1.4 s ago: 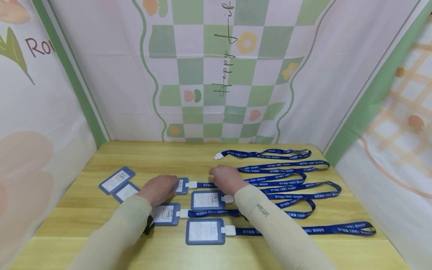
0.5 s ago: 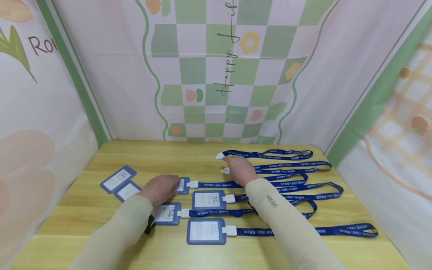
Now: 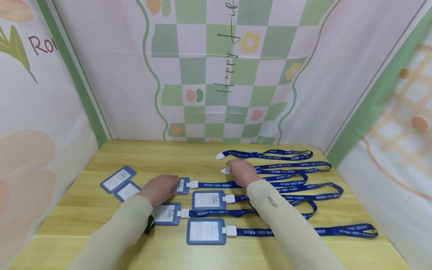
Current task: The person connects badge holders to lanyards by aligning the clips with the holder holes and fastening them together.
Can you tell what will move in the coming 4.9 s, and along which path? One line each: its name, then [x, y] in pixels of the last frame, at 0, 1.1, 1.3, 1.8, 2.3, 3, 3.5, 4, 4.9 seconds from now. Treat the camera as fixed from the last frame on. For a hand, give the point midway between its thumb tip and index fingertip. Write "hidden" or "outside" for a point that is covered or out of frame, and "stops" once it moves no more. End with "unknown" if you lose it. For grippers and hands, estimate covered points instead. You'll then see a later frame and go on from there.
right hand: [238, 167] [237, 173] [236, 174] [235, 176] stops

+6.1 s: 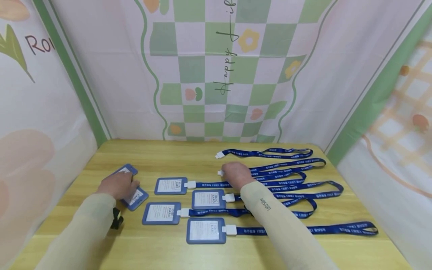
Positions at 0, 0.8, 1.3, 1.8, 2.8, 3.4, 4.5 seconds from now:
blue badge holder: [121, 175] [130, 171] [136, 170] [143, 169] [157, 167] [165, 167] [177, 167]
left hand: [144, 182] [151, 179] [157, 178] [165, 177] [178, 176] [185, 177] [197, 177]

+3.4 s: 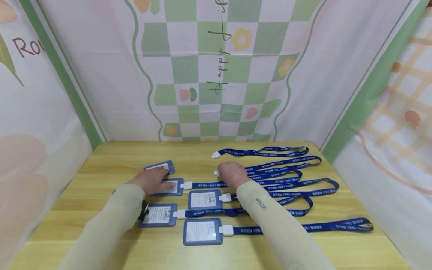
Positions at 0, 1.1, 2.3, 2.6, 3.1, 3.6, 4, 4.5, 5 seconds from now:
blue badge holder: [160, 169] [172, 168] [180, 169] [181, 169] [184, 171] [189, 171] [190, 172] [194, 172] [196, 173]
left hand: [181, 178] [193, 177] [199, 180] [200, 180] [204, 181] [207, 183] [209, 184] [213, 185] [215, 186]

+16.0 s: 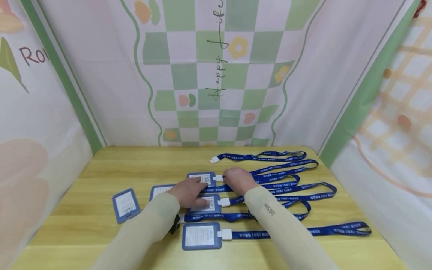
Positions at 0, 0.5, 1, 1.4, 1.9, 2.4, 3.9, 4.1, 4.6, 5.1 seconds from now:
right hand: [233, 180] [234, 178] [231, 171] [228, 165] [227, 162] [225, 160] [226, 167] [226, 168] stops

